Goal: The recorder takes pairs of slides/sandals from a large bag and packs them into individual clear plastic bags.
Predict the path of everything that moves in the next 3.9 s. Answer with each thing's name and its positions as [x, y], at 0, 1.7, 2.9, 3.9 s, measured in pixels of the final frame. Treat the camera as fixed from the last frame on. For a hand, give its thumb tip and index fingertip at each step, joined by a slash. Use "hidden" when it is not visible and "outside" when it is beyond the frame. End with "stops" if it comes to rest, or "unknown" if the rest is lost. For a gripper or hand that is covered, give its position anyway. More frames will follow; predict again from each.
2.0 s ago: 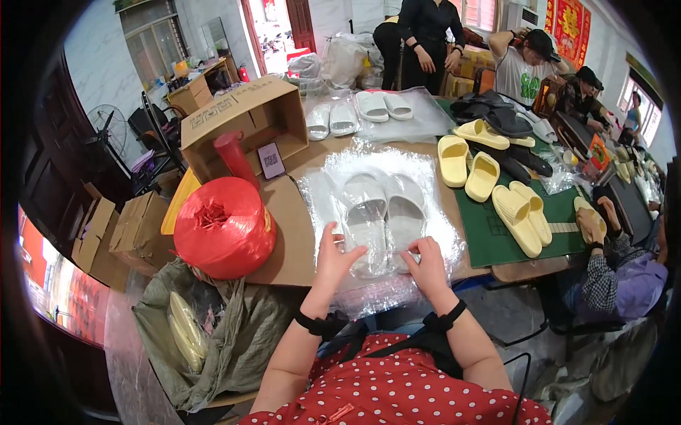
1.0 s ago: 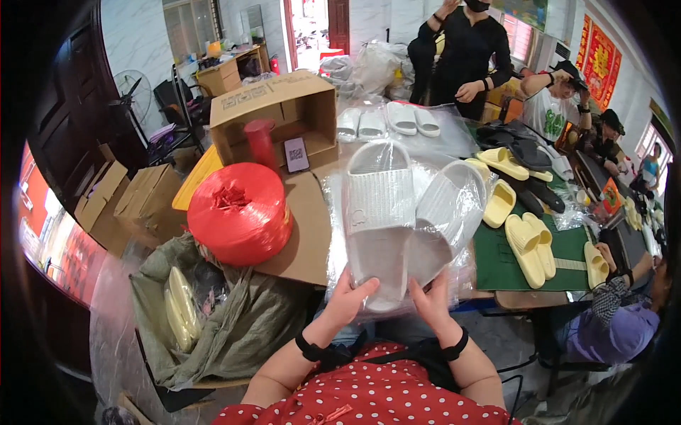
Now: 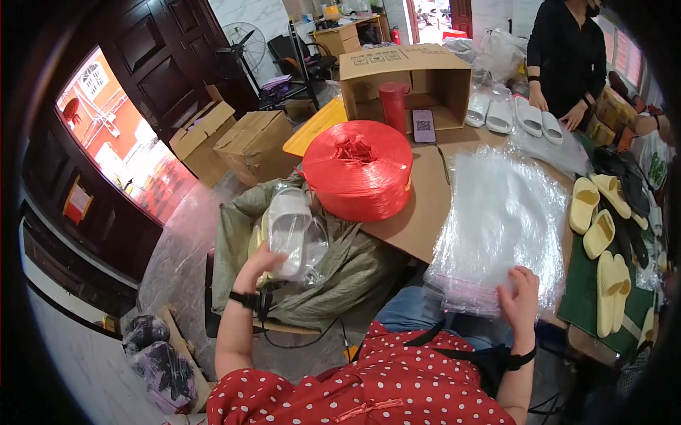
pair of white slides in a clear bag: [293, 234] [313, 243] stops
pair of yellow slides: [612, 291] [612, 291] [593, 298] [567, 320]
clear plastic bag: hidden [528, 230] [528, 230] [513, 233]
left hand: [288, 255]/[285, 242] [471, 281]/[483, 262] [471, 284]/[482, 263] [490, 263]/[491, 264]
right hand: [503, 291]/[514, 274] [504, 288]/[513, 275] [596, 294]/[600, 302] [564, 318]/[574, 303]

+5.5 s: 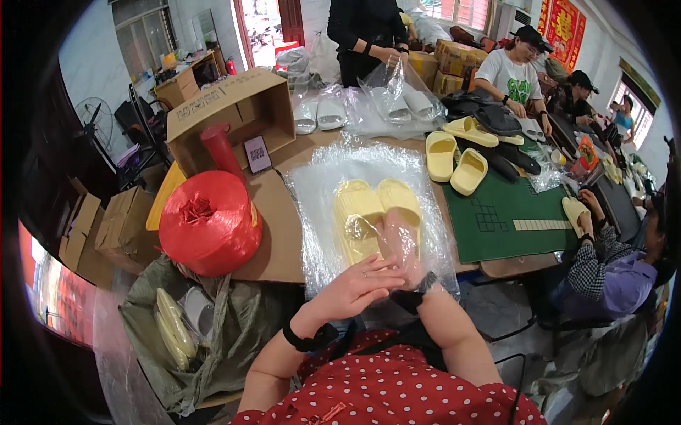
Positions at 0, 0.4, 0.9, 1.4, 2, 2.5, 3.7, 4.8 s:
pair of yellow slides: [376, 217] [361, 202] [362, 206] [365, 210] [366, 222] [366, 216] [381, 202] [255, 212]
clear plastic bag: [372, 221] [367, 219] [370, 225] [367, 217] [369, 219] [369, 221] [383, 204] [258, 214]
left hand: [388, 294]/[403, 284] [330, 267]/[329, 239] [307, 269]/[319, 250] [313, 267]/[318, 268] [315, 249]/[317, 261] [355, 265]/[352, 242] [352, 252]/[350, 227] [262, 281]/[244, 262]
right hand: [378, 223]/[384, 220] [359, 218]/[367, 207] [448, 264]/[439, 246] [442, 261]/[440, 261] [428, 254]/[431, 236] [374, 281]/[375, 249] [405, 251]/[443, 219] [386, 286]/[389, 247]

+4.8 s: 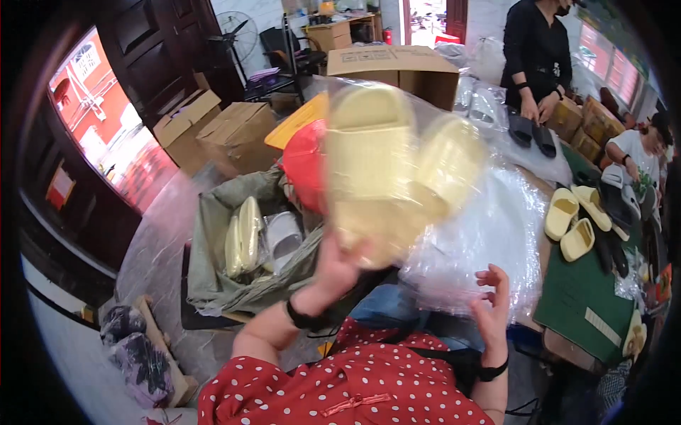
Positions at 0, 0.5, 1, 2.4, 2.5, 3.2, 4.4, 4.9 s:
pair of yellow slides: [394, 175] [235, 259] [251, 263] stops
pair of yellow slides: [569, 226] [569, 226] [569, 226] [591, 194] [581, 186] [481, 244] [546, 291] [550, 304]
clear plastic bag: [397, 178] [236, 260] [252, 263] stops
left hand: [369, 240]/[361, 215] [211, 281]/[217, 267] [234, 313]/[238, 314] [443, 286]/[456, 264] [440, 286]/[454, 264] [443, 286]/[457, 264] [454, 283]/[465, 254] [451, 276]/[457, 261]
right hand: [469, 300]/[490, 267] [480, 281]/[482, 276] [476, 284]/[476, 279] [610, 231]/[602, 233] [614, 234]/[604, 231] [512, 270]/[510, 264] [554, 292]/[549, 292] [552, 306]/[552, 296]

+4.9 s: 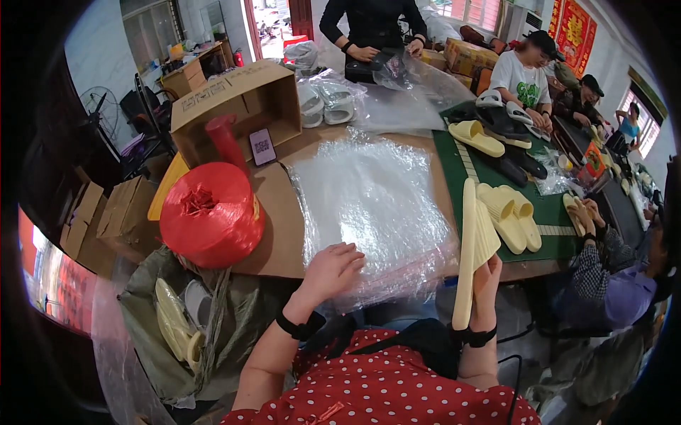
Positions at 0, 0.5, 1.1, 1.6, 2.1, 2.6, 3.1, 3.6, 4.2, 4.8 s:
pair of yellow slides: [476, 246] [469, 267] [401, 288] [380, 222] [373, 212] [373, 212] [372, 210] [380, 214] [379, 211] [371, 216]
left hand: [360, 269]/[359, 252] [351, 243]/[352, 242] [373, 262]/[386, 245] [383, 287]/[404, 278] [316, 282]/[335, 272] [328, 272]/[319, 282] [304, 261]/[311, 262] [331, 276]/[332, 273] [349, 253]/[331, 237] [357, 251]/[352, 240]
right hand: [477, 248]/[473, 238] [466, 266]/[466, 248] [410, 293]/[419, 291] [383, 236]/[389, 232] [370, 278]/[373, 259] [445, 245]/[439, 258] [443, 243]/[441, 247] [454, 241]/[446, 242] [415, 243]/[441, 231] [407, 254]/[416, 238]

